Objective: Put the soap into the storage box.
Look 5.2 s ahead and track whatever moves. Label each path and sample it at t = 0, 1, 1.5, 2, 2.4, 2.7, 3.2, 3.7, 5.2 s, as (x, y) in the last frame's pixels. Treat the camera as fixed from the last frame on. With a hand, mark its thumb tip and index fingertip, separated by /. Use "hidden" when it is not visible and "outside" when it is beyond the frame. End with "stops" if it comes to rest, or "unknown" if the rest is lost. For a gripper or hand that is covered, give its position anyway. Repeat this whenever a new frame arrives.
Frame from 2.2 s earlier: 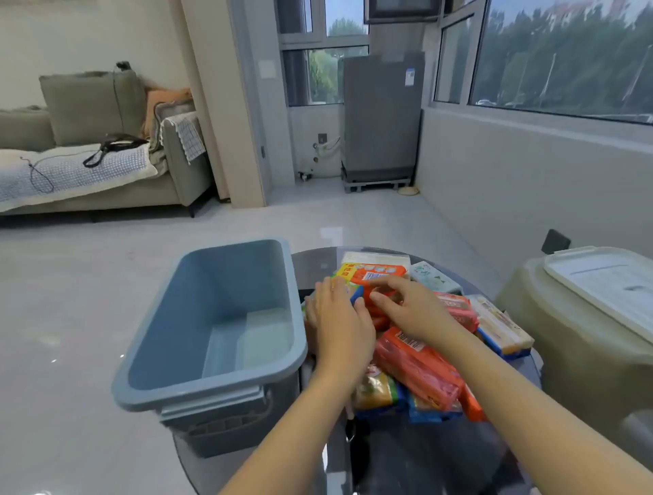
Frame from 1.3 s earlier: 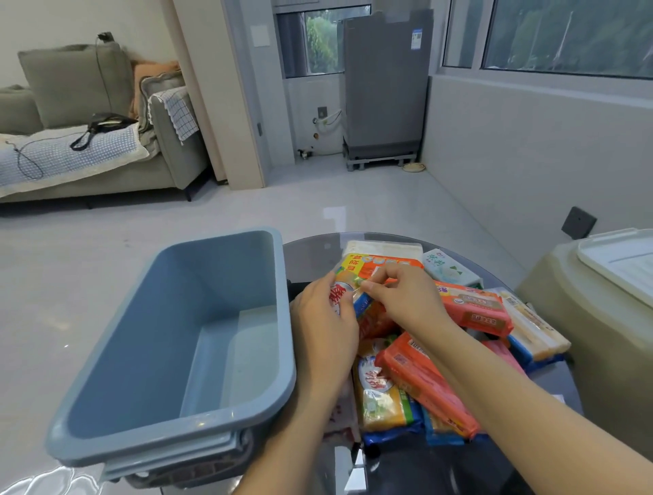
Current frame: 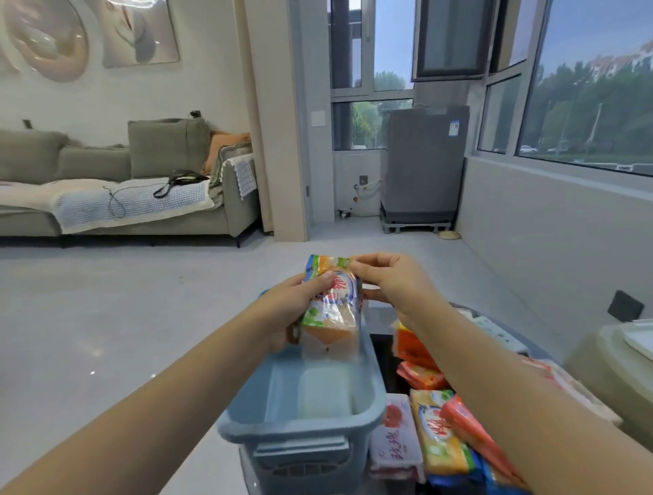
yellow, green and blue soap pack: (331, 304) (331, 362) (334, 360) (333, 340) stops
large orange soap pack with yellow end: (410, 342) (410, 342) (410, 342) (410, 342) (410, 342) (443, 337) (441, 337) (455, 302) (323, 353)
left hand: (335, 276)/(341, 286) (328, 336)/(327, 354) (335, 336)/(328, 347) (355, 285)/(361, 288) (419, 297)/(429, 299) (452, 318)/(440, 306) (439, 323)/(418, 313) (443, 291)/(420, 285) (318, 325)/(309, 343)
right hand: (349, 266)/(347, 264) (354, 310)/(353, 298) (357, 308)/(356, 295) (383, 313)/(375, 302) (452, 320)/(441, 310) (458, 331)/(464, 312) (449, 344)/(457, 317) (471, 298)/(483, 266) (345, 317)/(345, 293)

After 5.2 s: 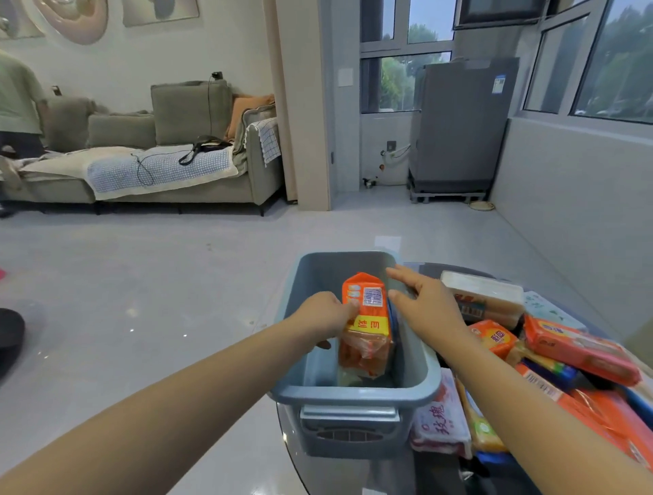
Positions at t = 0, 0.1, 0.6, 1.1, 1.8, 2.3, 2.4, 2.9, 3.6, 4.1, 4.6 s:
large orange soap pack with yellow end: (365, 324) (365, 324) (375, 343) (375, 352) (380, 363) stops
left hand: (359, 295)/(348, 313) (359, 292)/(349, 311) (359, 337)/(356, 340) (361, 357)/(362, 360) (365, 370)/(367, 376) (378, 359)/(364, 362) (382, 352)/(367, 358) (392, 276)/(396, 298) (527, 274)/(519, 265) (494, 305)/(504, 280) (503, 284)/(496, 254)
right hand: (388, 287)/(388, 261) (391, 292)/(397, 263) (397, 293)/(405, 268) (398, 293)/(405, 267) (397, 294)/(401, 269) (400, 292)/(410, 266) (401, 292)/(411, 267) (431, 300)/(425, 278) (555, 291)/(543, 281) (535, 310)/(526, 309) (536, 299)/(534, 287)

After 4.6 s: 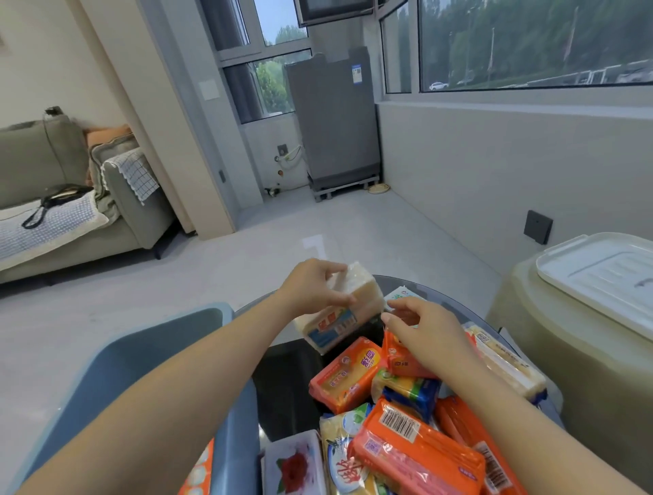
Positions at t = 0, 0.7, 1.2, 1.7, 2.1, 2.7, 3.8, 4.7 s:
white soap pack with blue label: (339, 308) (120, 362) (94, 440) (148, 452) (160, 449) (164, 454) (153, 431) (153, 431)
orange soap bar with purple logo: (402, 357) (402, 357) (402, 357) (402, 357) (402, 357) (402, 357) (415, 357) (359, 343)
left hand: (356, 299)/(348, 264) (175, 293)/(161, 292) (136, 367)/(93, 387) (170, 378)/(152, 373) (173, 380)/(153, 386) (187, 380)/(173, 399) (373, 360)/(372, 347) (339, 348)/(323, 344)
right hand: (382, 312)/(384, 295) (208, 348)/(216, 303) (180, 395)/(177, 352) (184, 403)/(181, 355) (183, 405)/(180, 357) (182, 404)/(179, 357) (433, 359)/(424, 339) (374, 336)/(381, 302)

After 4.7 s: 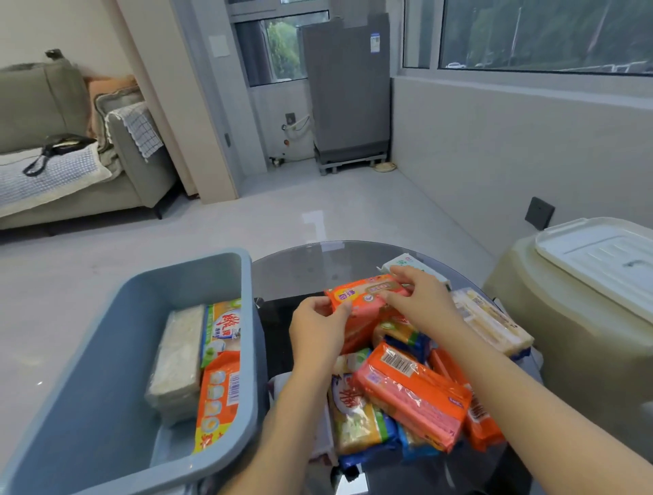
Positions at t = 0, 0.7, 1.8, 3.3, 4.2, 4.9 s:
orange soap bar with purple logo: (365, 296) (344, 310) (271, 242) (125, 427) (115, 409) (158, 346)
orange soap bar with purple logo: (359, 329) (358, 329) (280, 285) hidden (132, 468) (132, 468)
left hand: (347, 298)/(331, 295) (334, 318)/(314, 320) (246, 241)/(231, 241) (105, 340)/(106, 308) (111, 348)/(114, 317) (110, 346)/(113, 316)
right hand: (380, 290)/(388, 262) (365, 286)/(380, 308) (300, 217)/(311, 222) (115, 399)/(137, 401) (122, 372)/(142, 387) (158, 307)/(164, 309)

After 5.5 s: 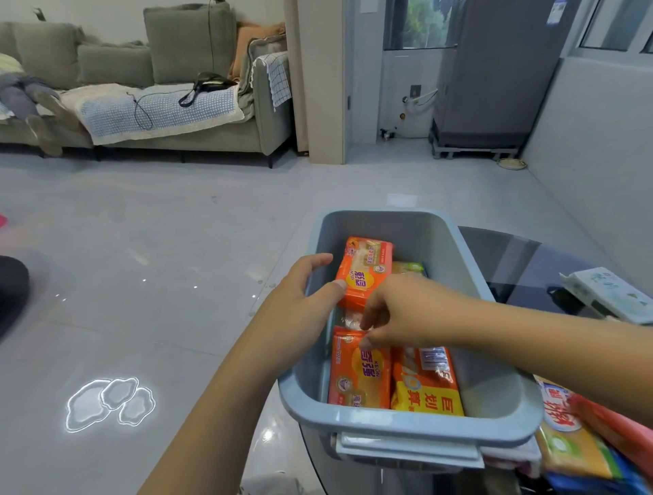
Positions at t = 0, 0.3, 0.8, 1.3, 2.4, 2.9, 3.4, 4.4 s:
right hand: (350, 342)/(359, 330) (350, 362)/(364, 343) (344, 347)/(344, 326) (342, 339)/(338, 341) (360, 358)/(363, 338) (349, 346)/(361, 326) (350, 346)/(362, 313) (345, 267)/(363, 246)

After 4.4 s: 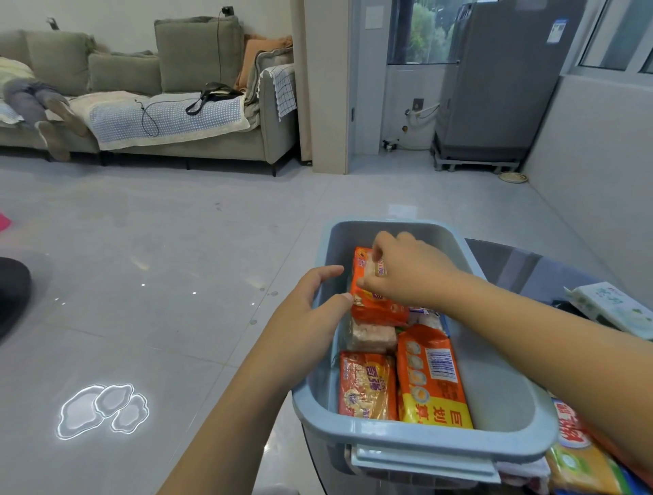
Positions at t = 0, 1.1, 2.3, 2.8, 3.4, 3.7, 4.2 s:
orange soap bar with purple logo: (375, 288) (367, 376) hidden (376, 366) stops
orange and pink soap bar with barcode: (622, 449) (622, 449) (622, 449) (622, 449) (624, 448) (613, 432) (635, 444)
left hand: (347, 288)/(347, 256) (345, 290)/(347, 257) (469, 305)/(485, 283) outside outside/(642, 398) (628, 408)/(615, 390) (643, 407)/(632, 375)
right hand: (353, 277)/(370, 256) (355, 352)/(372, 338) (536, 336)/(527, 321) outside outside outside outside

